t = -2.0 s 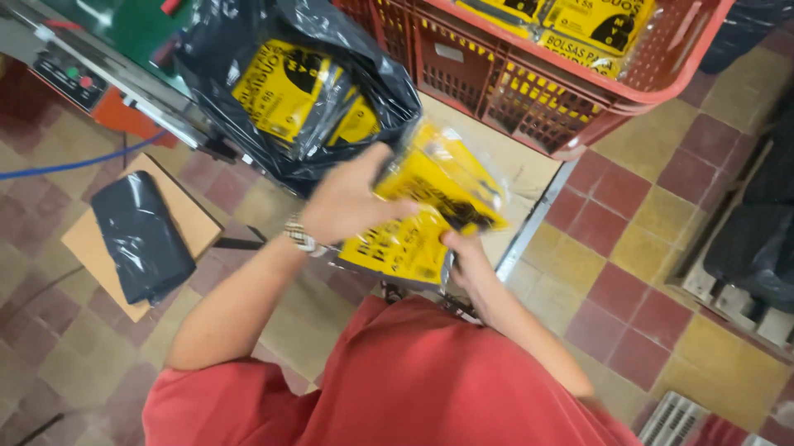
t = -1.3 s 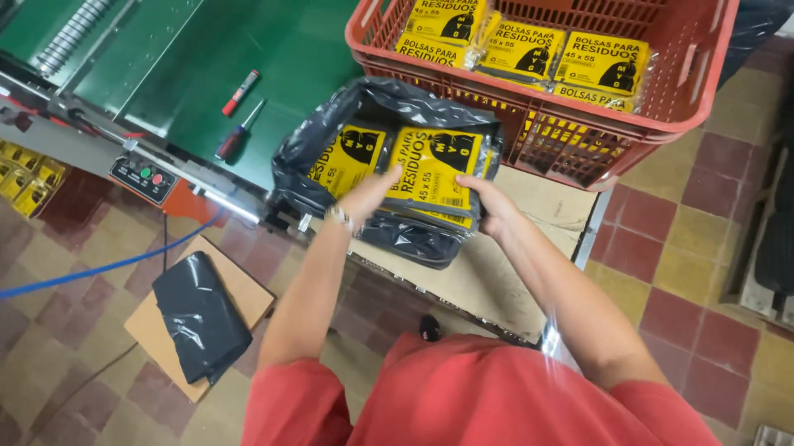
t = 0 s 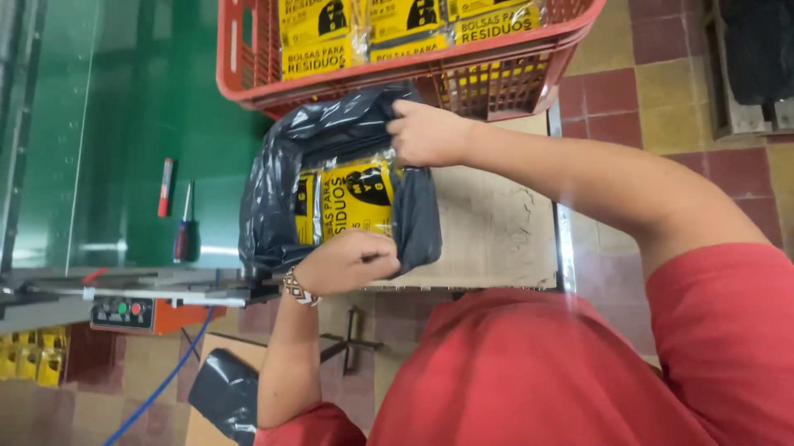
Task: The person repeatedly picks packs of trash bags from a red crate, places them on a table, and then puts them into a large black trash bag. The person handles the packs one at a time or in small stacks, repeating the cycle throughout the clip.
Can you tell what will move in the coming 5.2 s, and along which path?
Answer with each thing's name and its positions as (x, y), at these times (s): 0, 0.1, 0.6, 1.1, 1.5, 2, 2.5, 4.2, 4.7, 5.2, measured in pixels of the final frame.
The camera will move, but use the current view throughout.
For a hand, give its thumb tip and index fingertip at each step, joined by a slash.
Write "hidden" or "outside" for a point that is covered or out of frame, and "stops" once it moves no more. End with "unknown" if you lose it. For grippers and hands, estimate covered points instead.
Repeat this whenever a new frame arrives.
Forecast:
large black trash bag: (337, 183) (337, 181) (332, 191) (305, 222) (309, 207) (286, 201) (288, 217) hidden hidden (298, 215)
left hand: (403, 258)/(379, 272) (380, 212)/(387, 226) (366, 200)/(365, 175) (243, 266)/(225, 232) (158, 239)/(138, 240) (144, 256)/(129, 244) (217, 245)/(196, 237) outside outside outside
right hand: (398, 148)/(417, 153) (375, 147)/(394, 149) (314, 138)/(341, 145) (430, 202)/(439, 204) (413, 145)/(444, 136) (388, 147)/(408, 160) (375, 269)/(411, 241) unknown

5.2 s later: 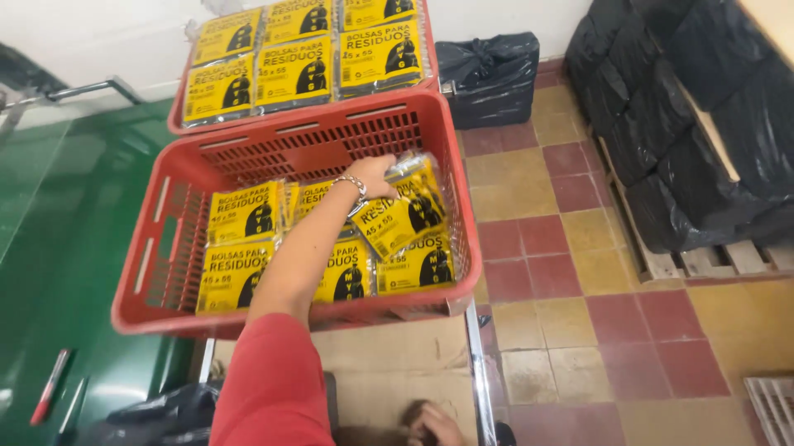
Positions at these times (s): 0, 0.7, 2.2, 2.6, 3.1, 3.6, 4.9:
stack of yellow trash bag packs: (399, 207) outside outside outside outside outside outside
left hand: (401, 199)/(395, 170) outside/(459, 383) outside/(404, 440) outside outside outside/(407, 427) outside
right hand: (407, 431)/(419, 435) outside/(492, 382) outside outside outside (505, 444)/outside outside

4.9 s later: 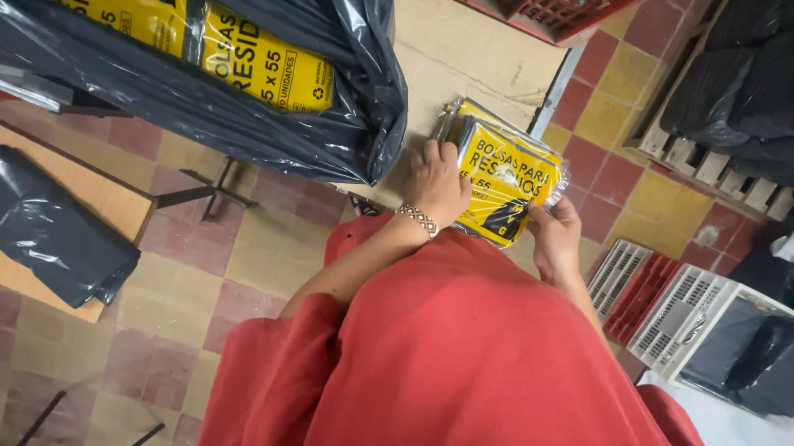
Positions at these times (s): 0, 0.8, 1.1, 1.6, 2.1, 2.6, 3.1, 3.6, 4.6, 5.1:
stack of yellow trash bag packs: (505, 180) (508, 175) (506, 176) (507, 182) (504, 185) (507, 184) (509, 185) (503, 180) (461, 166) (479, 156)
left hand: (463, 180)/(452, 162) (471, 172)/(459, 149) (469, 178)/(454, 153) (472, 186)/(460, 159) (477, 197)/(471, 172) (479, 193)/(464, 165) (477, 190)/(461, 168) (469, 181)/(450, 160) (423, 158)/(400, 131) (415, 137)/(403, 113)
right hand: (525, 206)/(533, 195) (525, 206)/(533, 192) (526, 206)/(532, 190) (530, 211)/(534, 205) (528, 206)/(529, 200) (523, 200)/(529, 193) (524, 198)/(532, 189) (517, 199)/(525, 188) (549, 142)/(547, 145) outside

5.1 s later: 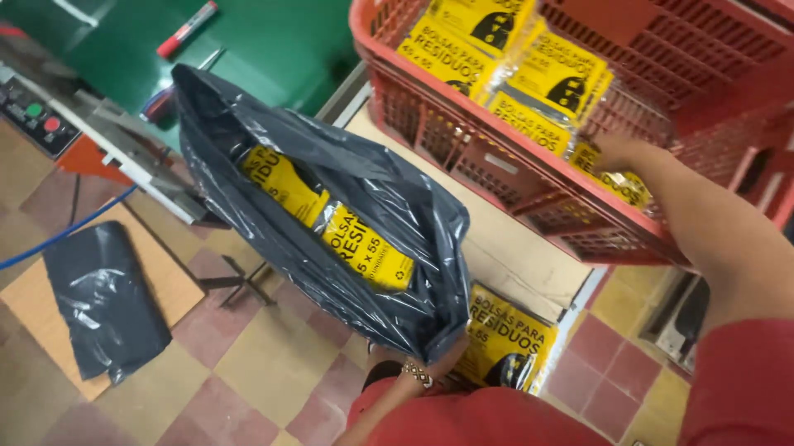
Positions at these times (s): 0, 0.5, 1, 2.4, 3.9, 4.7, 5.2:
stack of yellow trash bag packs: (506, 343) (493, 333) (485, 356) (521, 344) (531, 343) (525, 345) (521, 342)
yellow trash bag pack: (614, 173) (572, 250) (511, 361) hidden hidden hidden hidden
left hand: (451, 311)/(444, 287) (446, 325)/(453, 312) (456, 304)/(438, 283) (489, 356)/(481, 310) (516, 343)/(514, 298) (504, 312)/(518, 307) (501, 313)/(515, 307)

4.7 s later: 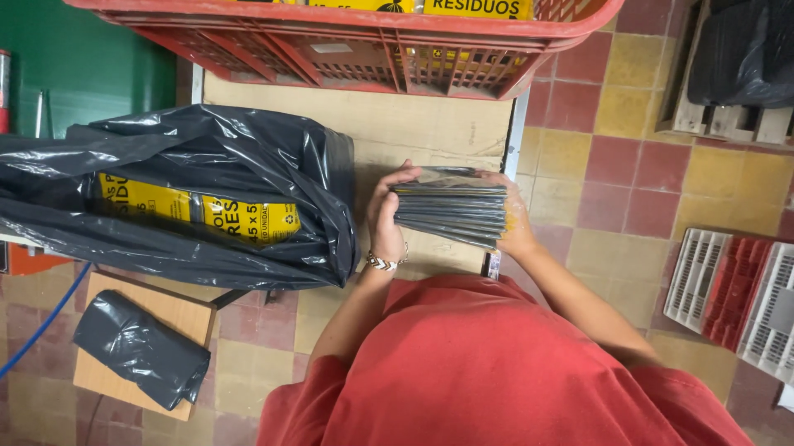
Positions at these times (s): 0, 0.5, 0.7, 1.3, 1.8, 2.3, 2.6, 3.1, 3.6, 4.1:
left hand: (393, 190)/(413, 176) (392, 192)/(412, 178) (390, 192)/(412, 178) (390, 195)/(413, 179) (389, 194)/(412, 180) (390, 194)/(413, 180) (390, 194)/(413, 180) (386, 194)/(412, 178) (402, 231)/(379, 212) (402, 225)/(388, 236)
right hand: (466, 227)/(485, 182) (467, 220)/(483, 182) (468, 219)/(483, 183) (464, 223)/(482, 180) (467, 220)/(484, 182) (471, 213)/(484, 179) (470, 214)/(484, 179) (473, 208)/(483, 181) (491, 187)/(488, 173) (505, 177)/(491, 176)

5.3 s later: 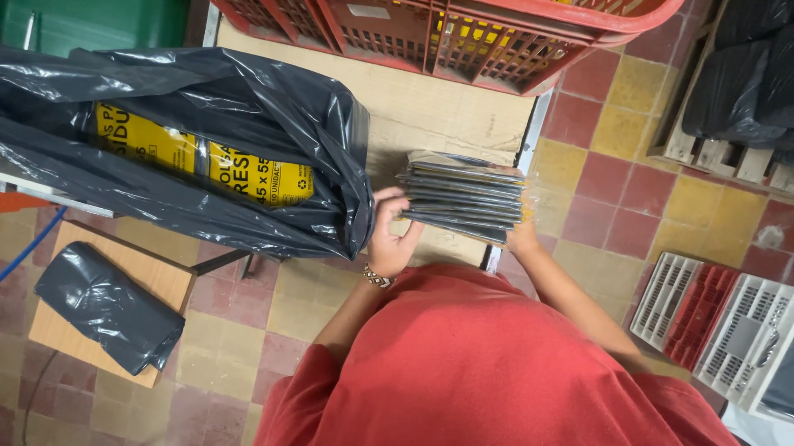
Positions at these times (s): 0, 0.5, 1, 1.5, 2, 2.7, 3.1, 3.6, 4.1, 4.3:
large black trash bag: (198, 154) (198, 154) (198, 154) (198, 154) (198, 154) (198, 154) (198, 154) (198, 154) (139, 153) (182, 85)
stack of yellow trash bag packs: (464, 195) (465, 194) (465, 197) (466, 196) (469, 193) (489, 207) (492, 263) (232, 258) (252, 161) (251, 162)
left hand: (420, 211)/(408, 207) (420, 210)/(406, 188) (419, 210)/(407, 194) (421, 209)/(410, 192) (435, 205)/(415, 142) (403, 291)/(410, 222) (445, 282)/(448, 243) (211, 277)/(202, 216) (72, 51)/(150, 83) (115, 27)/outside
right hand: (519, 180)/(506, 177) (511, 196)/(507, 190) (502, 209)/(507, 196) (511, 205)/(508, 200) (505, 207)/(511, 185) (494, 232)/(499, 208) (648, 347)/(564, 245) (277, 261)/(283, 223) (269, 191)/(285, 157) (271, 188)/(284, 155)

